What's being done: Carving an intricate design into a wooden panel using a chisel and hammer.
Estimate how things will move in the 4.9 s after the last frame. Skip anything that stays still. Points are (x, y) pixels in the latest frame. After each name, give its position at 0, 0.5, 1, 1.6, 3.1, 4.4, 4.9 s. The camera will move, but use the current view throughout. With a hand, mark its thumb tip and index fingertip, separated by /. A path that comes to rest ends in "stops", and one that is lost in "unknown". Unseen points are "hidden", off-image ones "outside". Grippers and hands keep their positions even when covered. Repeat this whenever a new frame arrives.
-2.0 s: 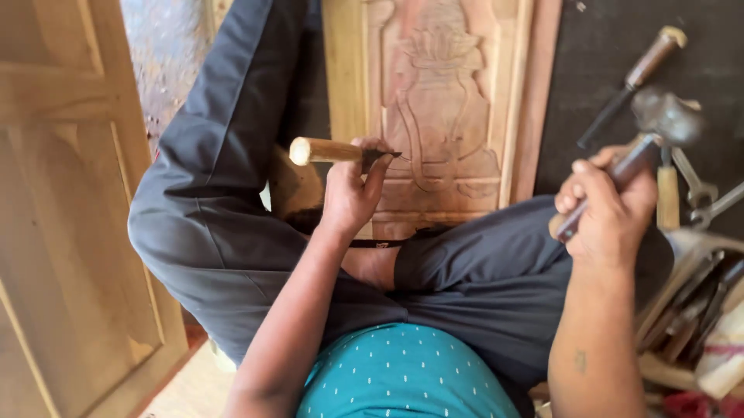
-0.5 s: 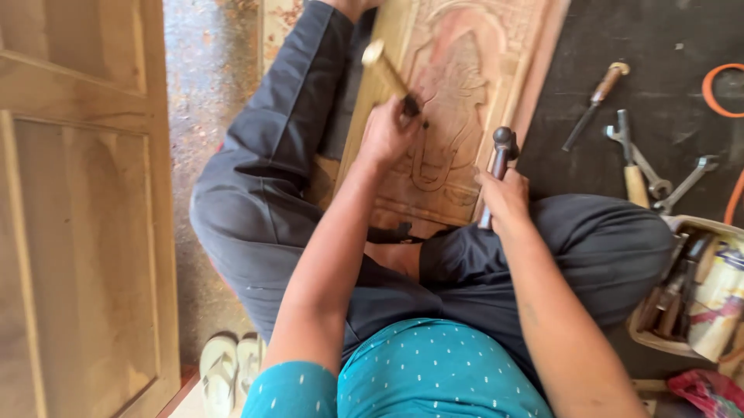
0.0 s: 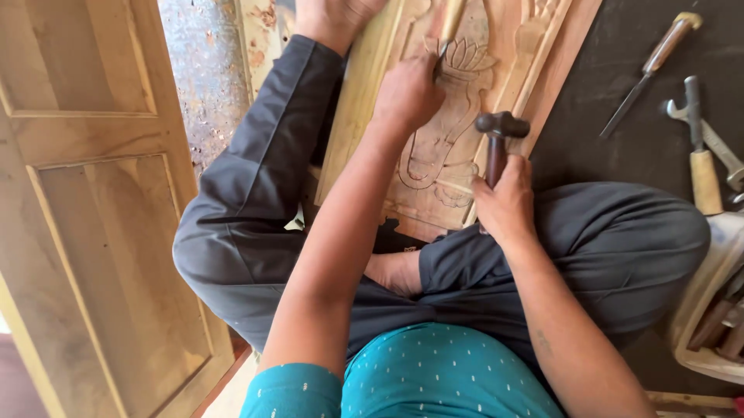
chisel with light wooden handle: (445, 44) (472, 39) (480, 23) stops
chisel with dark brown handle: (649, 72) (649, 72) (663, 75) (429, 192) (400, 176) (399, 172) hidden
ball-peen hammer: (496, 160) (485, 153) (482, 151) (482, 151) (526, 176) (533, 151) (472, 151)
left hand: (431, 81)/(432, 70) (445, 75)/(451, 57) (429, 109)/(418, 92) (443, 225)/(444, 205) (424, 175)/(424, 166) (425, 176)/(420, 180) (428, 166)/(428, 163)
right hand: (474, 177)/(503, 165) (465, 177)/(498, 148) (628, 90)/(676, 60) (430, 210)/(435, 201) (501, 194)/(510, 177) (500, 195)/(523, 170) (474, 174)/(487, 164)

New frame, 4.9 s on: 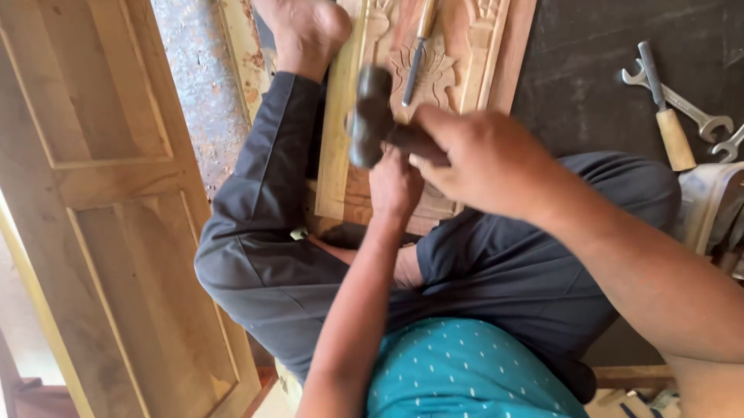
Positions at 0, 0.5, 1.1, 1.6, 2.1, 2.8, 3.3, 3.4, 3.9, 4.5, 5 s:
chisel with dark brown handle: hidden hidden (390, 172) (390, 165) (390, 158) (414, 118) (299, 218) (305, 212) (328, 192) (391, 158) (388, 161)
ball-peen hammer: (407, 137) (410, 171) (450, 107) (417, 146) (430, 124) (465, 121) (507, 129) (501, 129) (492, 134) stops
left hand: (407, 168)/(407, 165) (414, 172)/(411, 170) (408, 165)/(408, 162) (424, 179)/(417, 175) (414, 154)/(413, 146) (420, 141)/(414, 151) (329, 203)/(321, 197) (337, 200)/(331, 195) (356, 182)/(354, 177) (414, 151)/(410, 145) (410, 153)/(407, 149)
right hand: (421, 158)/(429, 148) (437, 172)/(429, 150) (427, 147)/(445, 127) (403, 163)/(407, 153) (432, 153)/(445, 132) (450, 154)/(463, 143) (479, 138)/(496, 138) (476, 140)/(491, 139) (471, 145)/(483, 143) (464, 147)/(474, 148) (465, 148)/(476, 148)

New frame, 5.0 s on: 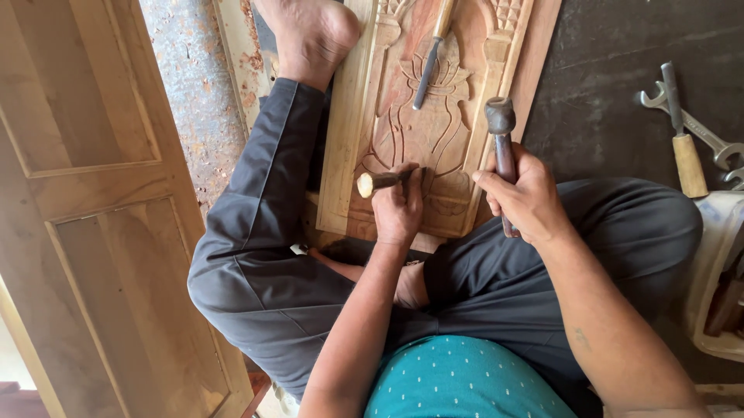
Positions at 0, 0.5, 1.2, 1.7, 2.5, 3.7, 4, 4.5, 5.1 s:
chisel with dark brown handle: (392, 179) (392, 177) (393, 175) (399, 177) (408, 181) (408, 164) (405, 159) hidden hidden
ball-peen hammer: (505, 159) (418, 180) (514, 162) (418, 167) (533, 172) (429, 157) (508, 123) (432, 151) (442, 139)
left hand: (415, 172)/(412, 167) (421, 184)/(414, 188) (416, 171)/(413, 164) (413, 174)/(409, 171) (423, 183)/(423, 163) (425, 166)/(423, 174) (426, 159)/(424, 152) (423, 160)/(417, 157) (432, 150)/(430, 140)
right hand: (477, 173)/(489, 174) (437, 182)/(433, 166) (489, 189)/(508, 176) (453, 169)/(449, 150) (492, 203)/(509, 209) (451, 174)/(448, 144) (470, 177)/(488, 152) (447, 171)/(453, 153) (470, 152)/(472, 128)

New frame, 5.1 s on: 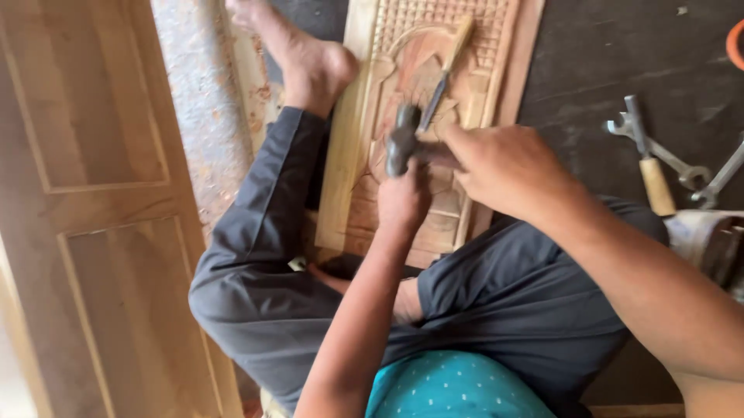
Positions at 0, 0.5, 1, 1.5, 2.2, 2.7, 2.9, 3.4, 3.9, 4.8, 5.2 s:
chisel with dark brown handle: hidden hidden (376, 164) (316, 262) (333, 219) (334, 224) (333, 226) (344, 223) (324, 231) (281, 237) (392, 194)
ball-peen hammer: (436, 152) (440, 154) (524, 173) (532, 152) stops
carved wooden panel: (415, 125) (415, 125) (415, 125) (415, 125) (415, 125) (417, 149) (419, 146) (414, 147) (412, 157) (419, 151) (419, 151)
left hand: (427, 167)/(425, 158) (427, 169)/(425, 165) (399, 175)/(400, 166) (345, 257)/(340, 252) (342, 235)/(345, 241) (339, 238)/(342, 243) (337, 238)/(341, 239) (347, 237)/(348, 241) (338, 253)/(350, 248) (322, 241)/(311, 231) (405, 210)/(405, 199)
right hand: (461, 164)/(462, 143) (465, 169)/(462, 147) (489, 181)/(504, 178) (506, 165)/(536, 152) (444, 240)/(446, 212) (446, 242)/(452, 205) (457, 227)/(477, 196) (451, 225)/(465, 194) (455, 216)/(466, 198) (457, 214)/(460, 202) (524, 176)/(554, 154)

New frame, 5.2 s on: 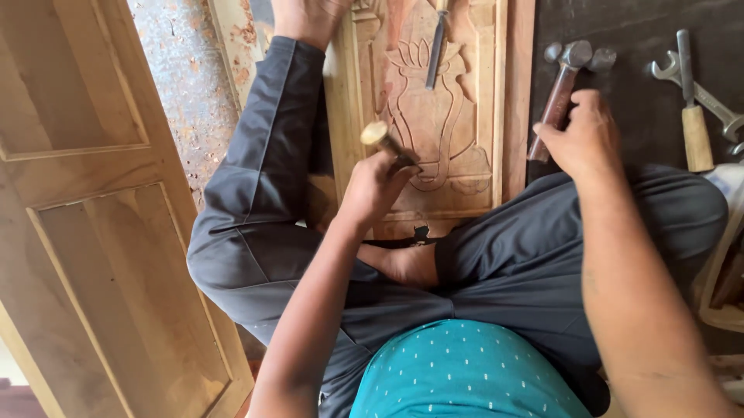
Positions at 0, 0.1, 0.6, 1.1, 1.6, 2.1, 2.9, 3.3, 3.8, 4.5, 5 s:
chisel with dark brown handle: (395, 151) (405, 136) (415, 129) (417, 132) (417, 155) (416, 163) (415, 153) (414, 148) (414, 151) (421, 158) (425, 164)
ball-peen hammer: (559, 96) (559, 96) (554, 99) (555, 101) (622, 86) (463, 145) (464, 169) (714, 178) (737, 175) (480, 160) outside
left hand: (410, 169)/(410, 156) (416, 165)/(416, 150) (419, 160)/(414, 150) (419, 162)/(414, 155) (414, 173)/(412, 162) (413, 174)/(412, 168) (423, 175)/(430, 167) (415, 171)/(426, 163) (420, 172)/(428, 165) (429, 180)/(436, 169) (433, 174)/(436, 168)
right hand: (540, 126)/(575, 99) (535, 124)/(573, 97) (529, 128)/(568, 98) (531, 129)/(570, 97) (572, 102)/(596, 87) (470, 170)/(485, 156) (491, 179)/(497, 171) (615, 158)/(612, 183) (527, 157)/(542, 152) (491, 177)/(502, 163) (651, 152)/(676, 155)

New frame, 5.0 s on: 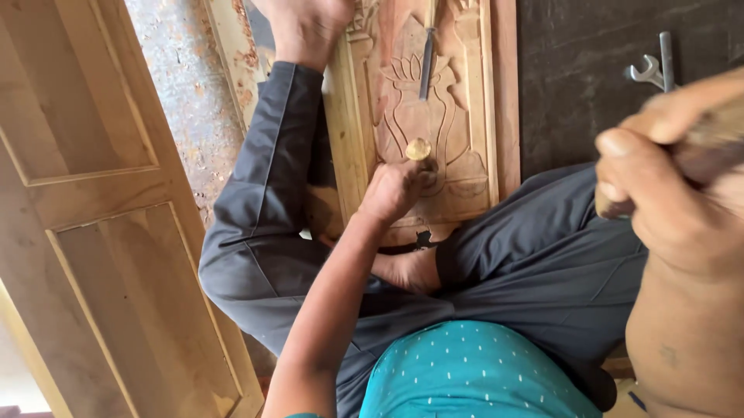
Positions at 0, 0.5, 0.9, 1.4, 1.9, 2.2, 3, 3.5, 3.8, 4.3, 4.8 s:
chisel with dark brown handle: (422, 163) (435, 161) (430, 147) (306, 187) (424, 150) (431, 138) (439, 150) (444, 157) (436, 161) (475, 171) hidden
ball-peen hammer: (703, 151) (494, 144) (546, 167) (600, 209) (588, 207) (584, 208) (478, 152) (606, 172) (721, 224) (626, 120) (495, 170)
left hand: (430, 172)/(432, 166) (432, 173)/(436, 165) (416, 164)/(429, 155) (346, 188)/(337, 177) (441, 168)/(438, 157) (440, 164)/(434, 159) (433, 173)/(436, 166) (445, 171)/(453, 160) (440, 176)/(442, 169) (449, 174)/(462, 168) (446, 183)/(446, 178)
right hand: (619, 133)/(639, 134) (487, 161)/(503, 148) (515, 184)/(531, 182) (562, 221)/(577, 217) (550, 220)/(566, 218) (546, 219)/(561, 217) (499, 164)/(510, 150) (549, 185)/(569, 186) (647, 176)/(656, 202) (567, 141)/(586, 133) (509, 178)/(526, 163)

